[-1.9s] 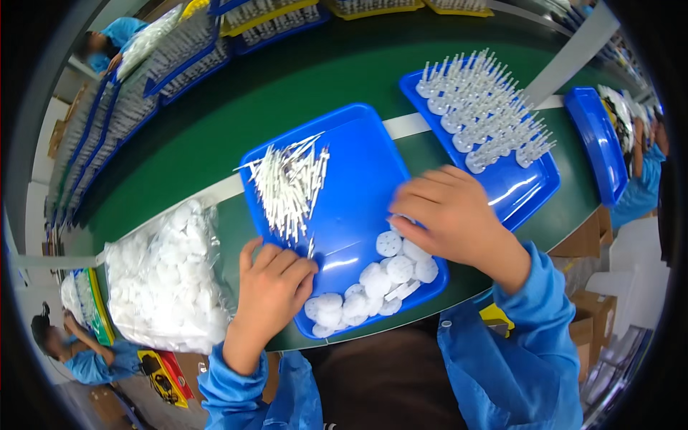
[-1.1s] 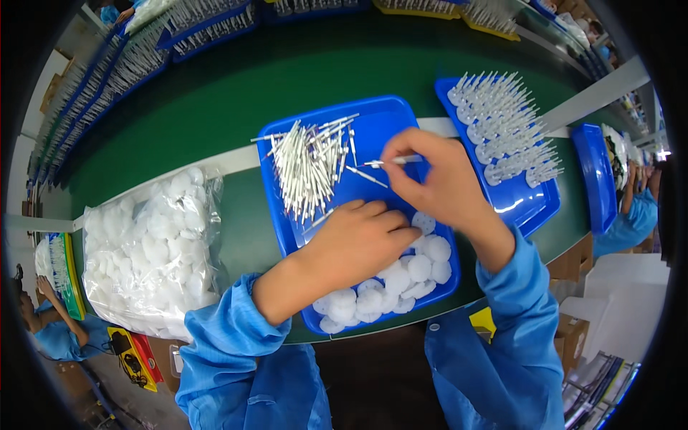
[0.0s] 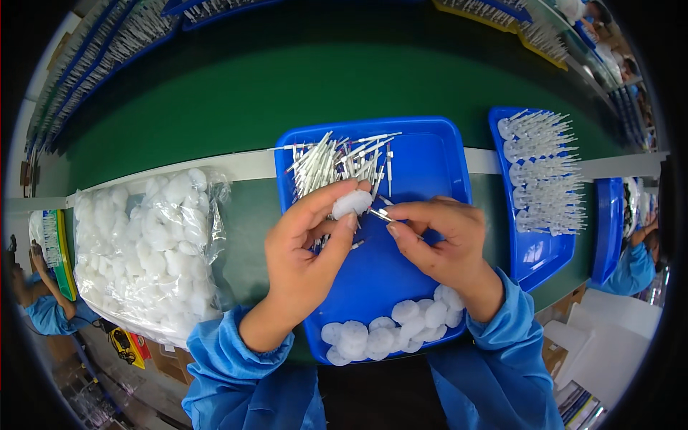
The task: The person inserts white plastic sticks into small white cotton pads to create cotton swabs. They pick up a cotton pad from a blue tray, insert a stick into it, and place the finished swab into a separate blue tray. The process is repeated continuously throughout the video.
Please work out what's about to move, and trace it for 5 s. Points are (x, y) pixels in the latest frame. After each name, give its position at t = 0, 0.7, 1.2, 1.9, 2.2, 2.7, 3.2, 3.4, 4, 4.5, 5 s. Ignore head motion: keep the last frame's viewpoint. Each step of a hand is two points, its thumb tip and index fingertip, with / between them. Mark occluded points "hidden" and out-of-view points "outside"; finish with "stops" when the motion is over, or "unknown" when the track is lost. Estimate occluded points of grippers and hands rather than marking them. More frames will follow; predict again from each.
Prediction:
white perforated round disc: (351, 204) (364, 214) (369, 216) (383, 232) (372, 232) (361, 220) (357, 212) (360, 213) (372, 226) (373, 229) (384, 239)
thin white stick with wire leads: (388, 219) (406, 219) (399, 214) (388, 235) (383, 245) (374, 260) (387, 241) (383, 240) hidden hidden hidden
thin white stick with wire leads: hidden hidden hidden hidden hidden (401, 231) (393, 224) (390, 225) (391, 220) (407, 231) (397, 238)
left hand: (351, 222)/(352, 180) (353, 228)/(370, 193) (381, 232)/(369, 186) (380, 253)/(390, 210) (382, 255)/(391, 213) (364, 230)/(367, 194) (356, 223)/(359, 194) (353, 226)/(366, 197) (361, 242)/(376, 210) (379, 249)/(373, 207) (379, 256)/(392, 218)
right hand: (394, 226)/(391, 210) (379, 225)/(384, 215) (388, 223)/(393, 208) (395, 228)/(397, 210) (400, 249)/(409, 217) (402, 234)/(394, 220) (399, 234)/(396, 217) (395, 240)/(394, 222) (387, 230)/(395, 222) (391, 229)/(394, 212) (397, 236)/(400, 216)

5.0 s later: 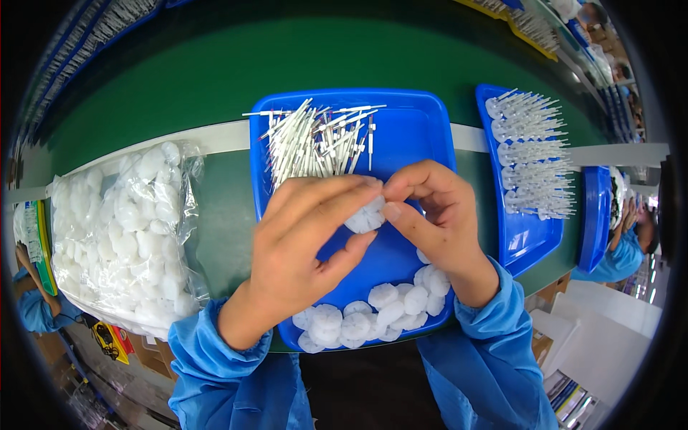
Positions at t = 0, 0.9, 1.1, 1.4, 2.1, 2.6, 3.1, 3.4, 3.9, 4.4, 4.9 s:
white perforated round disc: (365, 214) (320, 187) (330, 191) (334, 194) (346, 202) (345, 208) (352, 211) (360, 216) (363, 220) (318, 208) (287, 176)
thin white stick with wire leads: hidden (344, 236) (346, 239) (345, 242) (350, 233) (365, 238) hidden hidden hidden (322, 243) (299, 228)
thin white stick with wire leads: (379, 211) (357, 224) (359, 231) (358, 237) (366, 224) hidden hidden hidden hidden (335, 232) (317, 222)
thin white stick with wire leads: hidden hidden (400, 165) (377, 211) (371, 205) (361, 200) hidden hidden hidden (346, 232) (327, 212)
left hand: (360, 233)/(373, 189) (324, 197)/(331, 157) (328, 202)/(334, 160) (331, 208)/(336, 170) (330, 213)/(349, 182) (340, 227)/(346, 189) (353, 231)/(357, 189) (357, 235)/(368, 195) (355, 233)/(366, 200) (322, 224)/(325, 186) (277, 190)/(284, 145)
right hand: (379, 211)/(383, 189) (389, 162)/(377, 153) (398, 180)/(409, 161) (376, 217)/(373, 198) (362, 216)/(370, 203) (364, 211)/(373, 201) (372, 221)/(366, 185) (375, 225)/(374, 190) (372, 234)/(376, 195) (372, 220)/(375, 214) (372, 214)/(360, 204)

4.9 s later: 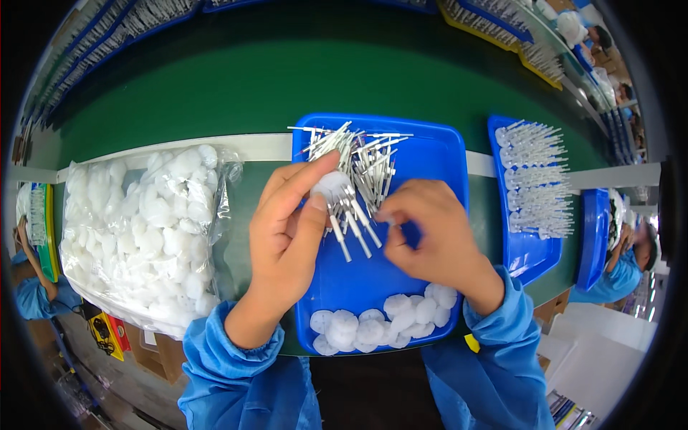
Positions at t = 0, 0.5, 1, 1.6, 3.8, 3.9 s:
white perforated round disc: (331, 187) (358, 206) (369, 209) (368, 215) (361, 213) (362, 213)
thin white stick with wire leads: (339, 234) (362, 251) (372, 245) hidden (355, 259) (354, 258)
thin white stick with wire leads: (356, 230) (371, 248) (378, 246) hidden (359, 253) (359, 251)
thin white stick with wire leads: (365, 221) (384, 243) (391, 238) hidden (368, 256) (368, 255)
thin white stick with wire leads: (387, 218) (390, 220) (386, 220) (383, 213) (379, 249) (380, 248)
thin white stick with wire leads: hidden hidden hidden hidden (417, 218) (403, 226)
left hand: (320, 199)/(331, 159) (351, 217)/(362, 186) (356, 220)/(375, 194) (371, 239)/(369, 201) (343, 228)/(371, 191) (343, 229)/(371, 192)
right hand: (397, 227)/(389, 218) (394, 228)/(395, 212) (380, 230)/(388, 220) (383, 226)/(388, 212) (412, 212)/(417, 196) (404, 224)/(406, 207)

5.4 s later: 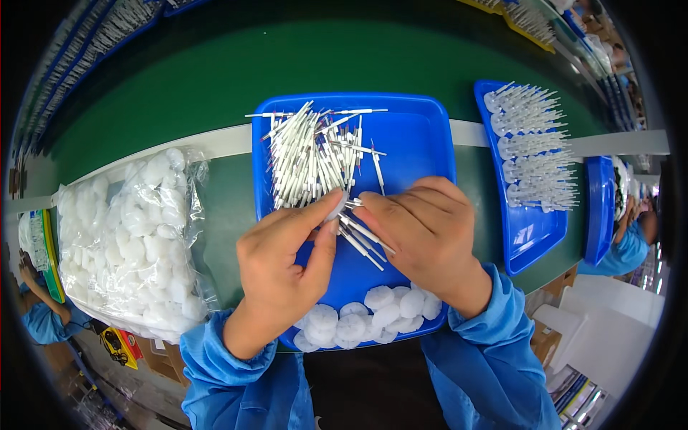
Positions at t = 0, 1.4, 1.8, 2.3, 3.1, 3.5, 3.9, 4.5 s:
white perforated round disc: (338, 205) (347, 228) (351, 229) (359, 236) (370, 238) (374, 238) (424, 244) (538, 202)
left hand: (330, 224)/(337, 192) (354, 241)/(363, 198) (357, 243)/(358, 200) (358, 246)/(366, 208) (338, 257)/(357, 228) (344, 246)/(348, 237) (320, 234)/(327, 217) (310, 248)/(320, 242)
right hand: (368, 217)/(370, 201) (374, 228)/(367, 203) (376, 223)/(372, 207) (378, 230)/(378, 211) (391, 247)/(387, 233) (383, 243)/(382, 235) (391, 233)/(396, 224) (532, 210)/(535, 218)

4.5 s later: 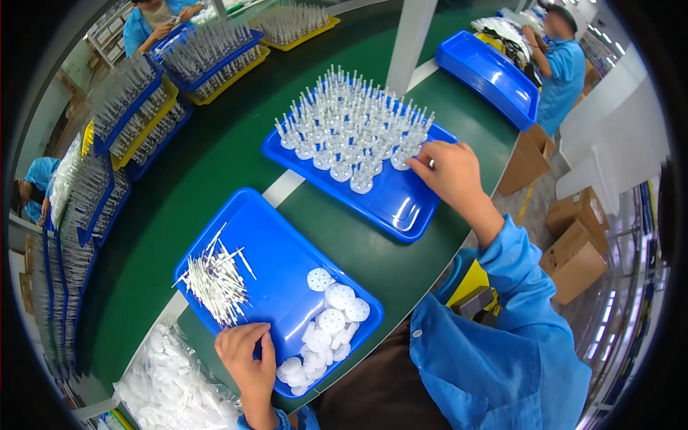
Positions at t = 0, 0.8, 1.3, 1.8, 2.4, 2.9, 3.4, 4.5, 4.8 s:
white perforated round disc: (403, 159) (372, 179) hidden hidden hidden hidden hidden hidden hidden
white perforated round disc: (319, 279) (319, 279) (234, 285) (210, 288) (221, 285) (229, 288) (231, 291) (238, 303) (218, 289)
thin white stick with wire leads: hidden hidden (236, 262) (244, 275) (247, 272) (246, 273) hidden (271, 319) (251, 300)
left hand: (265, 336)/(265, 329) (276, 319)/(266, 303) (246, 286)/(238, 269) (229, 294)/(210, 275) (236, 294)/(221, 272) (250, 297)/(225, 275) (256, 295)/(225, 279) (255, 301)/(236, 297) (234, 291)/(223, 278)
right hand: (415, 164)/(425, 166) (246, 267)/(242, 265) (246, 269)/(240, 258) (253, 281)/(240, 272) (249, 281)/(247, 272) (252, 281)/(245, 271) (254, 287)/(236, 273) (242, 244)/(233, 241) (257, 263)/(245, 257)

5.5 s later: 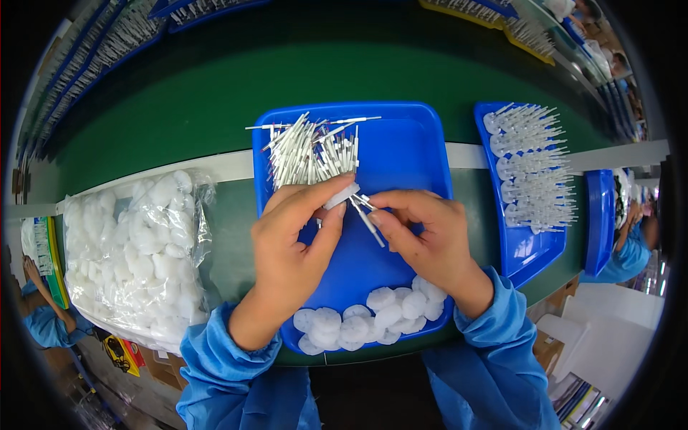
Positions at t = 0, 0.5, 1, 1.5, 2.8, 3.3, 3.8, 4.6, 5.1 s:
white perforated round disc: (342, 196) (355, 213) (361, 217) (368, 220) (337, 197) (337, 198) (336, 198) (353, 211) (352, 213)
thin white stick with wire leads: (369, 224) hidden hidden hidden (358, 239) (349, 243) (351, 240) (367, 246) (375, 235)
thin white stick with wire leads: (371, 205) (367, 204) hidden hidden (371, 227) (363, 237) (364, 233) hidden hidden
left hand: (339, 214)/(350, 182) (348, 230)/(355, 198) (364, 237)/(365, 197) (363, 238)/(374, 200) (336, 210)/(340, 177) (335, 208)/(338, 178) (336, 209)/(339, 177) (338, 224)/(356, 192) (357, 234)/(348, 188)

